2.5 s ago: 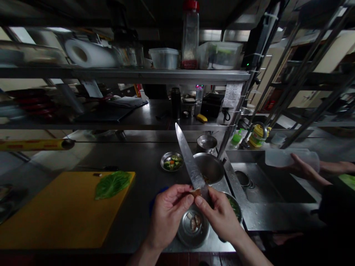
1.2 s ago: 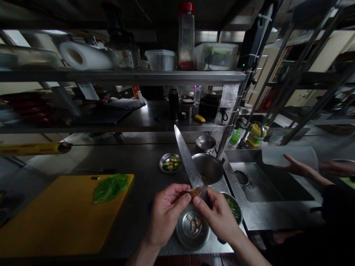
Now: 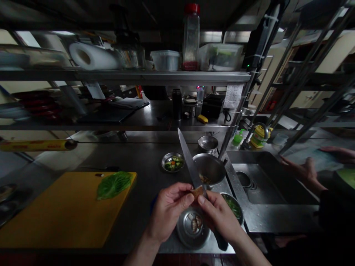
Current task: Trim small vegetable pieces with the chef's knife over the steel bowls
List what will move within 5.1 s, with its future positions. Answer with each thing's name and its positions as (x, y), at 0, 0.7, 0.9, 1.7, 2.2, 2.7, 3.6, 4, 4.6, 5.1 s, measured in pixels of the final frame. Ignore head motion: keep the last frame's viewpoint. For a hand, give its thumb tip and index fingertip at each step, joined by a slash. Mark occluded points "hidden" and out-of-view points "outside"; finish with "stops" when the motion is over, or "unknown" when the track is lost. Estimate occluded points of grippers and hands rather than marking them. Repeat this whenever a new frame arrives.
right hand: (198, 196)/(196, 207) (197, 194)/(199, 202) (197, 194)/(198, 200) (196, 196)/(195, 207) (196, 194)/(194, 197) (198, 192)/(196, 201) (197, 194)/(196, 201) (198, 195)/(196, 198) (198, 195)/(197, 208) (196, 194)/(197, 203)

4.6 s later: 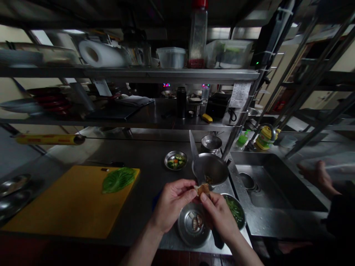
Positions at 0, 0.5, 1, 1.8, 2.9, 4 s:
small vegetable piece: (200, 189) (199, 187) (199, 188) (196, 184) (189, 181) (195, 188)
left hand: (198, 191)/(199, 187) (200, 190)/(199, 185) (199, 190)/(200, 188) (198, 186)/(198, 181) (190, 182)/(189, 177) (197, 189)/(197, 186)
right hand: (200, 195)/(198, 207) (198, 193)/(198, 202) (199, 194)/(197, 196) (203, 188)/(202, 200) unknown

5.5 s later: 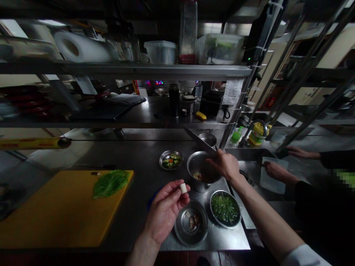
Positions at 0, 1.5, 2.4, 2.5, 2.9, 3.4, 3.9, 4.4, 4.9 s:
chef's knife: (209, 149) (194, 179) (195, 181) (195, 181) (209, 167) (201, 171) (191, 176) (190, 178) (188, 179)
small vegetable piece: (183, 188) (190, 193) (193, 194) (193, 194) (181, 187) (175, 187) (185, 187) (189, 193) (188, 193)
left hand: (184, 191)/(182, 184) (193, 195)/(191, 190) (198, 195)/(195, 191) (198, 195)/(195, 191) (180, 190)/(179, 183) (174, 189)/(174, 182) (184, 187)/(185, 181) (189, 190)/(190, 185) (189, 188)/(191, 182)
right hand: (208, 159)/(217, 158) (191, 199)/(197, 203) (194, 198)/(200, 205) (194, 198)/(200, 205) (212, 176)/(214, 190) unknown

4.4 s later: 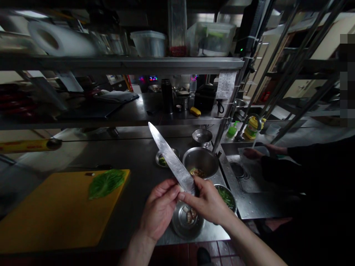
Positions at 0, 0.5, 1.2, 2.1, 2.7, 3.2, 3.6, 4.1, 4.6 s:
chef's knife: (183, 175) (181, 176) (201, 144) (209, 167) (220, 186) (226, 189) (225, 191) (222, 197) (219, 199)
small vegetable piece: (181, 190) (180, 190) (171, 179) (185, 209) (186, 210) hidden hidden hidden hidden
left hand: (180, 187)/(183, 182) (181, 186)/(183, 179) (171, 182)/(172, 175) (182, 214)/(188, 205) (180, 209)/(186, 207) (186, 214)/(189, 213) (185, 216)/(188, 212) (183, 213)/(187, 211) (186, 218)/(191, 215)
right hand: (177, 198)/(184, 193) (177, 197)/(184, 193) (206, 152)/(210, 161) (207, 175)/(211, 181) (217, 196)/(221, 204) (224, 199)/(227, 207) (224, 201)/(227, 211) (221, 208)/(224, 218) (217, 209)/(220, 221)

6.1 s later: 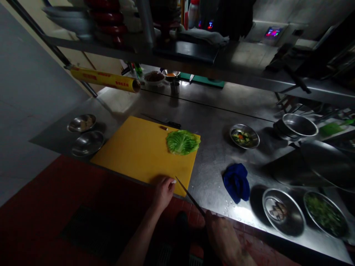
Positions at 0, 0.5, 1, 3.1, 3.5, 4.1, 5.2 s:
chef's knife: (199, 207) (200, 209) (201, 210) hidden (201, 217) outside outside
small pale vegetable piece: (174, 181) (172, 180) (175, 182) (175, 182) (175, 183) (268, 195) hidden
left hand: (173, 183)/(175, 183) (172, 181)/(170, 178) (174, 184)/(176, 184) (175, 184)/(177, 185) (174, 184)/(176, 185) (265, 194)/(269, 197) outside

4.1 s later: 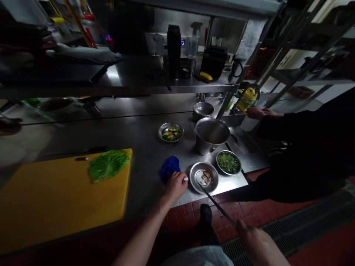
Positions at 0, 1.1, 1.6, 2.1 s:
chef's knife: (226, 214) (240, 155) (241, 166) (243, 177)
left hand: (183, 180)/(186, 180) (226, 124)/(212, 121) (211, 121)/(206, 113) (210, 127)/(219, 112)
right hand: (247, 233)/(236, 228) (249, 159)/(245, 170) unknown

